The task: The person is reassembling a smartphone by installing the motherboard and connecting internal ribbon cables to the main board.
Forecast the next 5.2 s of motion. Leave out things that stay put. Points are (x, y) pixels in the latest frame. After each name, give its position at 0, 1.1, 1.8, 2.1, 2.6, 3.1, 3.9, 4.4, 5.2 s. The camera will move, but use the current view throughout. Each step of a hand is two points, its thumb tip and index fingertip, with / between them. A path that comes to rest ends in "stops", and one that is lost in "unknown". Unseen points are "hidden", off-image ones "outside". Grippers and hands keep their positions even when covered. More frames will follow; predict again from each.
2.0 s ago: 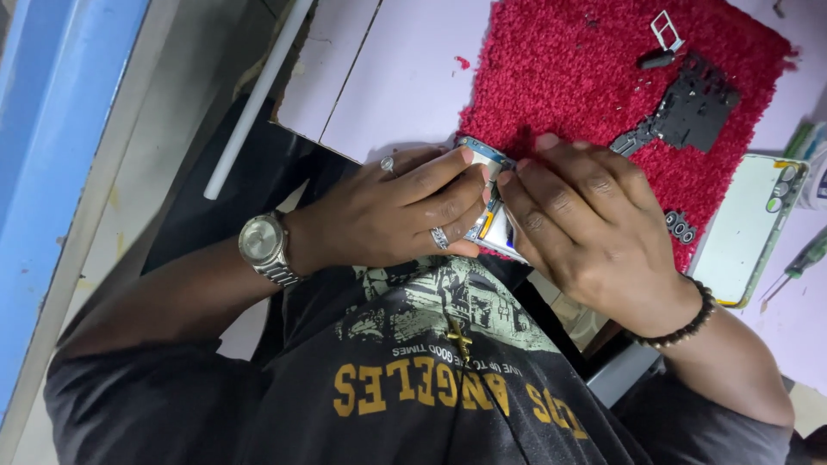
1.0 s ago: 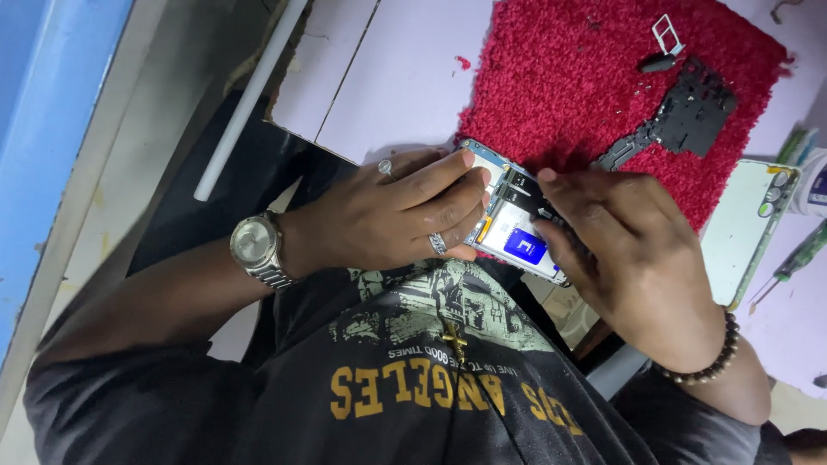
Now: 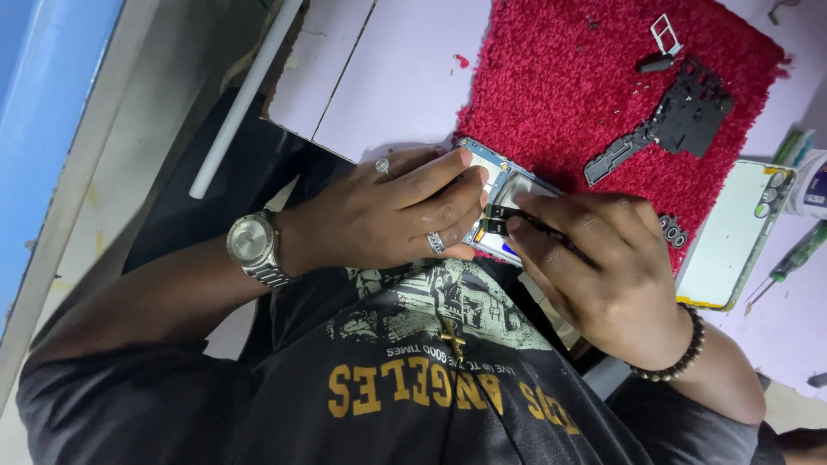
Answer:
black ribbon cable: (527, 225) (537, 202) hidden hidden hidden hidden hidden hidden hidden
right hand: (512, 243)/(518, 228) (512, 220)/(519, 198) (507, 219)/(505, 184) (511, 219)/(506, 185) (505, 218)/(509, 187) (509, 228)/(512, 193) (489, 231)/(496, 200) (503, 232)/(495, 206) (494, 227)/(502, 190)

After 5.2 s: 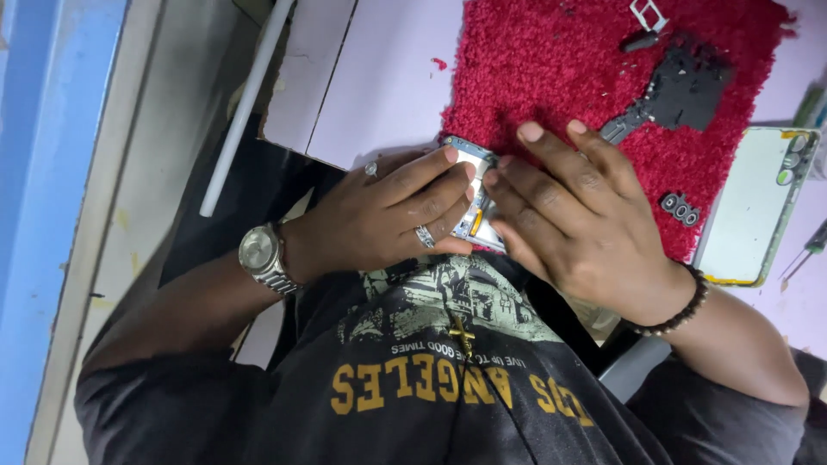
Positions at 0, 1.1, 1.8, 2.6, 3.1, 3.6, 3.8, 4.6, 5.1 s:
opened smartphone: (491, 207) (527, 200) (529, 204) (531, 206) (535, 206) (530, 203) (529, 204) (520, 201) (527, 200)
left hand: (482, 251)/(470, 190) (538, 298)/(576, 232) (565, 276)/(597, 228) (568, 266)/(594, 229) (565, 249)/(595, 228) (562, 248)/(590, 228) (561, 242)/(589, 227) (567, 277)/(597, 214) (585, 247)/(584, 216)
right hand: (485, 221)/(489, 184) (608, 334)/(622, 324) (604, 278)/(612, 258) (597, 274)/(602, 255) (616, 279)/(606, 246) (600, 255)/(599, 242) (613, 281)/(621, 240) (611, 245)/(614, 233) (628, 242)/(602, 226)

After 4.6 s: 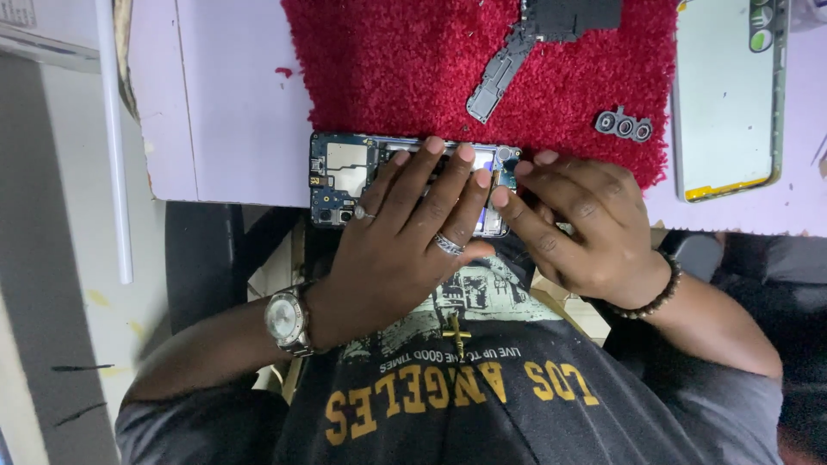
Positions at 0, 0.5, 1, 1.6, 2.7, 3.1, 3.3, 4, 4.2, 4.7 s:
black ribbon cable: (421, 159) (434, 164) (435, 166) (438, 167) (424, 166) stops
left hand: (500, 245)/(486, 176) (490, 213)/(471, 182) (488, 201)/(470, 188) (481, 194)/(472, 181) (479, 197)/(482, 170) (501, 250)/(485, 170) (499, 257)/(481, 174) (488, 237)/(480, 171) (480, 221)/(486, 185) (474, 216)/(488, 191)
right hand: (513, 204)/(501, 193) (531, 195)/(489, 189) (535, 199)/(492, 193) (508, 196)/(495, 190) (525, 212)/(506, 192) (513, 197)/(500, 177) (512, 193)/(498, 176) (526, 195)/(504, 178) (519, 196)/(498, 178) (518, 206)/(505, 197)

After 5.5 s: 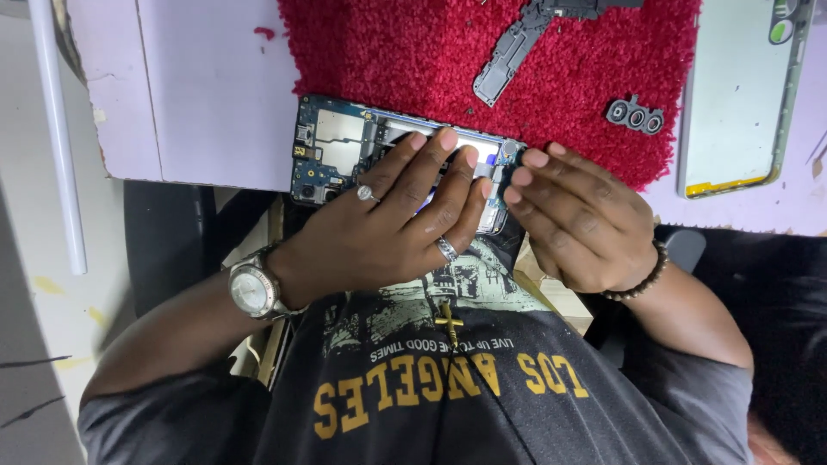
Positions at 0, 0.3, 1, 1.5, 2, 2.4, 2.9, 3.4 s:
opened smartphone: (404, 164) (403, 164) (401, 161) (399, 172) (387, 235) (358, 249) (350, 264) (349, 265)
black ribbon cable: (410, 142) (410, 142) (410, 142) (410, 142) (410, 142) (410, 142) (417, 167) (420, 167)
left hand: (472, 209)/(487, 183) (469, 214)/(484, 179) (467, 211)/(484, 183) (473, 212)/(481, 200) (441, 292)/(446, 299) (408, 332)/(410, 325) (387, 329)/(400, 324) (387, 326)/(401, 323)
right hand: (518, 220)/(503, 197) (508, 204)/(497, 195) (489, 195)/(495, 195) (527, 224)/(522, 180) (493, 278)/(513, 253) (464, 310)/(476, 277) (442, 347)/(431, 295) (421, 345)/(422, 303)

